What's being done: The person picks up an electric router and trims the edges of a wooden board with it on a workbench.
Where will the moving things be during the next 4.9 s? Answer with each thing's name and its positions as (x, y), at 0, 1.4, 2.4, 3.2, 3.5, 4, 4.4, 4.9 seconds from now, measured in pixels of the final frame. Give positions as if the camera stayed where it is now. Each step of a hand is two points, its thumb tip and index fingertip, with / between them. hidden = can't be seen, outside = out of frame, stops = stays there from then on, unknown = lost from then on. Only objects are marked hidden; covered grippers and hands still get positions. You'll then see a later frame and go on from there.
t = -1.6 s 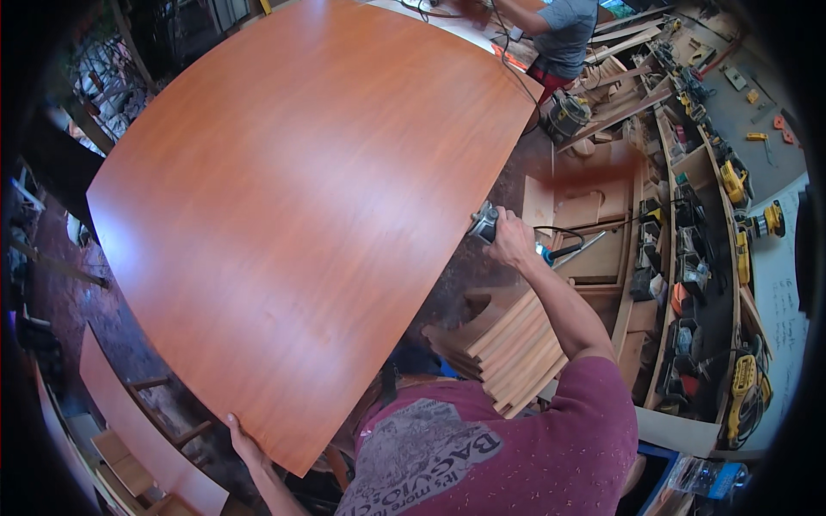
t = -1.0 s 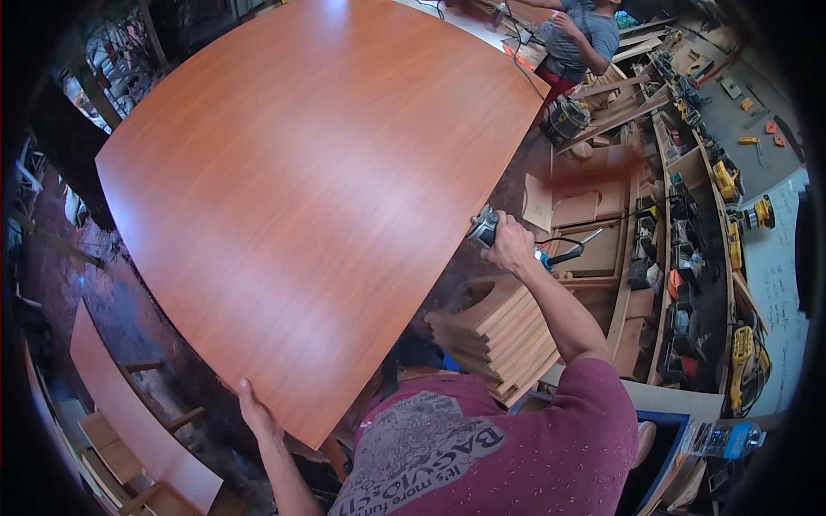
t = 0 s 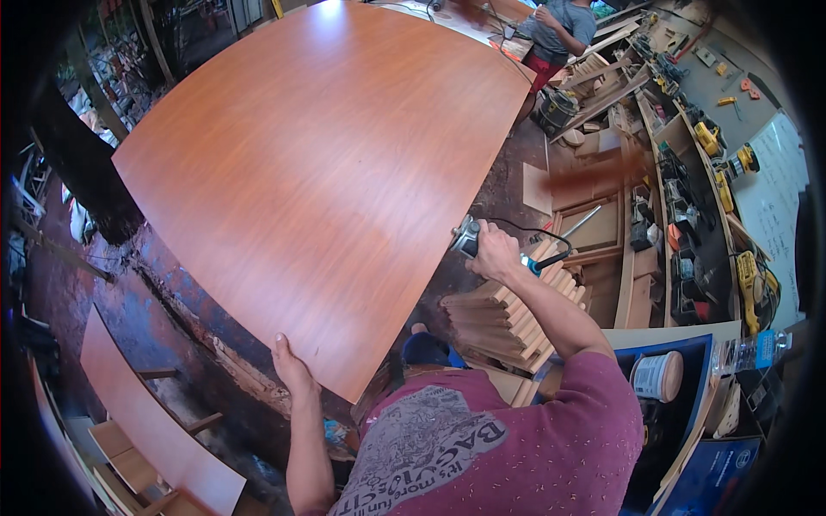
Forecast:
teal and silver trim router: (489, 248) (460, 312) (415, 379) (396, 420) (443, 406) (490, 378) (520, 360) (505, 345)
left hand: (277, 332)/(283, 322) (281, 323)/(285, 314) (279, 312)/(288, 305) (277, 318)/(285, 312) (282, 360)/(277, 347) (387, 373)/(377, 327) (407, 316)/(407, 270) (366, 390)/(360, 351)
right hand: (471, 259)/(482, 226) (437, 324)/(451, 285) (400, 382)/(406, 358) (378, 423)/(387, 396) (422, 412)/(452, 377) (479, 370)/(487, 356) (512, 352)/(516, 339) (495, 337)/(498, 325)

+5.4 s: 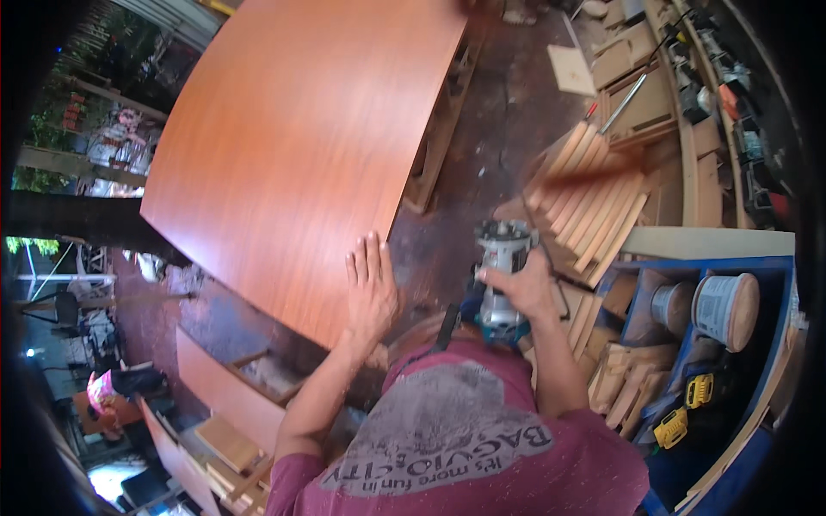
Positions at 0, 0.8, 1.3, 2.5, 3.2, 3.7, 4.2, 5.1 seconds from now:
teal and silver trim router: (503, 280) (611, 368) (510, 419) (351, 412) (364, 408) (372, 400) (372, 399) (339, 379)
black power cord: (538, 215) (538, 215) (261, 195) (212, 210) (166, 223) (190, 219) (188, 218) (180, 201)
left hand: (401, 286)/(383, 243) (538, 230)/(553, 208) (192, 199)/(215, 157) (184, 236)/(201, 230) (134, 263)/(147, 245) (151, 259)/(165, 249) (155, 249)/(171, 242) (147, 233)/(158, 224)
right hand: (485, 270)/(494, 250) (685, 360)/(646, 283) (537, 426)/(548, 373) (355, 403)/(382, 396) (352, 393)/(393, 407) (357, 380)/(401, 393) (358, 382)/(402, 395) (323, 365)/(366, 379)

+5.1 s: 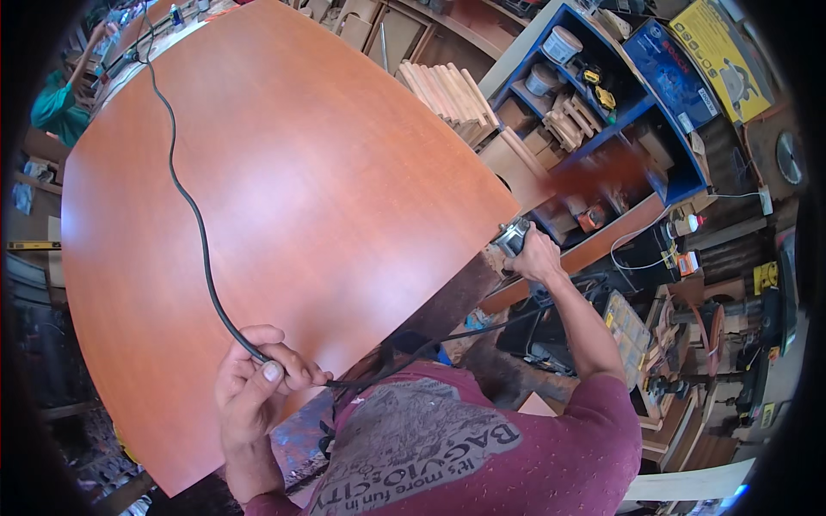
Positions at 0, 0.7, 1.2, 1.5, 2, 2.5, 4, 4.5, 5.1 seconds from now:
teal and silver trim router: (525, 254) (506, 278) (486, 293) (478, 302) (467, 319) (446, 339) (385, 394) (365, 416) (334, 437)
black power cord: (232, 329) (203, 357) (190, 341) (178, 350) (155, 393) (138, 405) (116, 428) (106, 442) (104, 453)
left hand: (270, 362)/(276, 321) (240, 392)/(243, 357) (222, 378)/(226, 343) (206, 386)/(208, 352) (182, 421)/(182, 394) (165, 432)/(166, 412) (129, 443)/(128, 422) (122, 458)/(121, 442) (119, 468)/(119, 455)
right hand: (509, 264)/(531, 228) (487, 285)/(509, 251) (470, 297)/(488, 268) (457, 307)/(479, 278) (446, 322)/(466, 291) (425, 340)/(445, 313) (360, 395)/(384, 369) (344, 413)/(361, 392) (316, 434)/(330, 419)

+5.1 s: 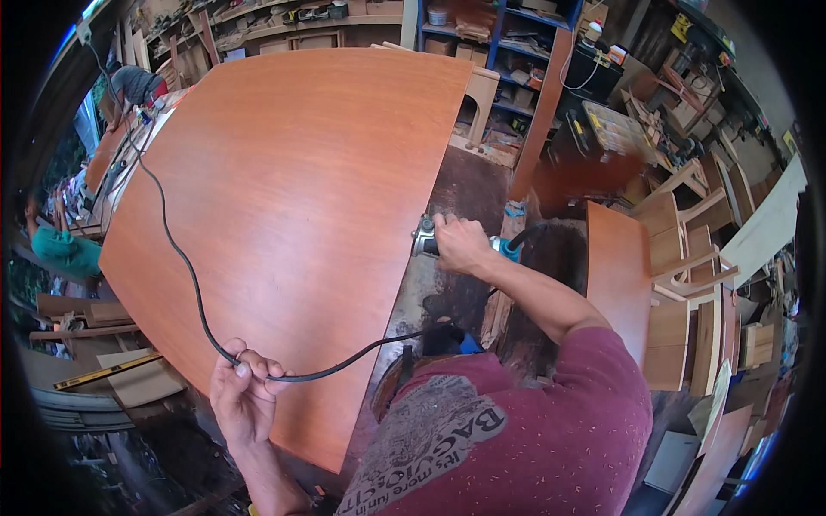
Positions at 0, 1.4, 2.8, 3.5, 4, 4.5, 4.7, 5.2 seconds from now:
teal and silver trim router: (460, 243) (437, 335) (409, 434) (398, 463) (397, 475) (408, 483) (416, 494) (380, 502)
black power cord: (216, 344) (209, 430) (218, 487) (216, 501) (211, 503) (206, 493) (206, 477) (172, 419)
left hand: (239, 363)/(240, 336) (215, 447)/(214, 404) (205, 501)/(216, 470) (204, 513)/(213, 486) (198, 513)/(206, 488) (195, 500)/(202, 478) (196, 478)/(204, 461) (178, 428)/(185, 423)
right hand: (445, 253)/(447, 223) (421, 345)/(423, 315) (391, 440)/(392, 418) (378, 468)/(381, 449) (376, 479)/(382, 456) (388, 484)/(412, 460) (396, 492)/(430, 470) (361, 497)/(403, 487)

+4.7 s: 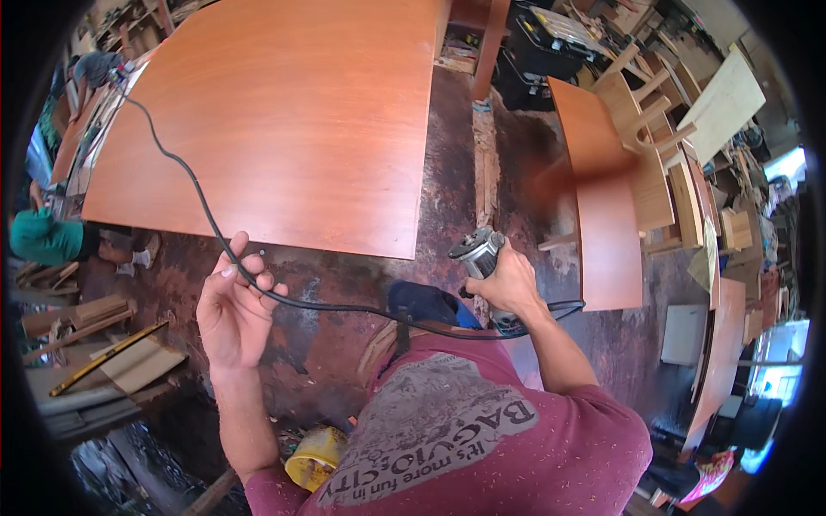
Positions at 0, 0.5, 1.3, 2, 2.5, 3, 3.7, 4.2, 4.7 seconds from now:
teal and silver trim router: (493, 279) (457, 306) (433, 314) (439, 316) (432, 317) (426, 318) (420, 316) (426, 314) (411, 314)
black power cord: (239, 264) (191, 222) (178, 198) (183, 203) (182, 193) (175, 192) (171, 191) (180, 195) (159, 202)
left hand: (222, 268)/(241, 229) (197, 234)/(209, 225) (184, 215)/(193, 214) (188, 217)/(197, 216) (187, 209)/(195, 208) (180, 207)/(187, 204) (176, 211)/(183, 208) (183, 215)/(190, 213) (163, 219)/(170, 216)
right hand: (472, 279)/(498, 244) (434, 304)/(475, 280) (413, 303)/(467, 299) (419, 305)/(468, 299) (414, 303)/(461, 301) (408, 304)/(457, 299) (403, 301)/(449, 301) (412, 301)/(456, 299) (396, 297)/(441, 295)

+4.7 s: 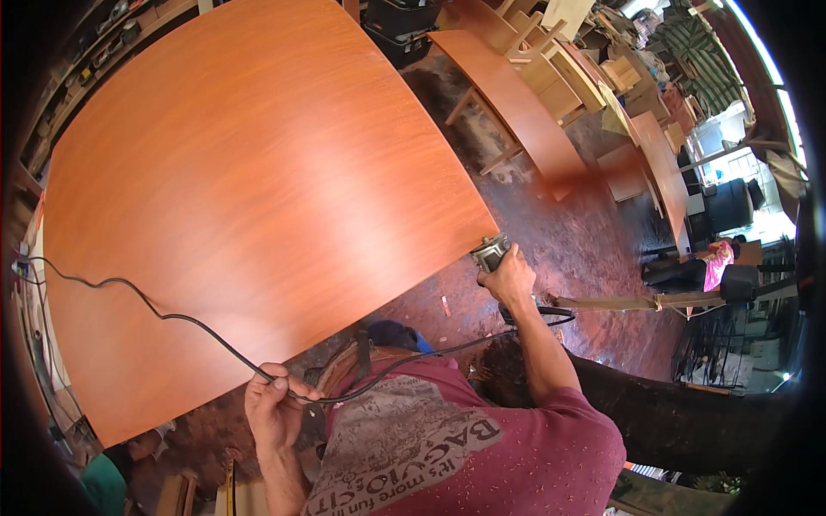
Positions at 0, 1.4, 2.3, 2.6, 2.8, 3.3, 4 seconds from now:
teal and silver trim router: (502, 275) (457, 307) (424, 330) (412, 337) (408, 342) (386, 354) (354, 377)
black power cord: (250, 365) (198, 439) (174, 458) (138, 500) (125, 503) (95, 476) (109, 482)
left hand: (277, 376)/(280, 367) (220, 449)/(220, 442) (195, 474)/(196, 467) outside unknown
right hand: (484, 272)/(511, 249) (437, 305)/(468, 274) (401, 329)/(434, 298) (388, 334)/(425, 304) (382, 337)/(418, 312) (364, 351)/(400, 325) (331, 374)/(366, 344)

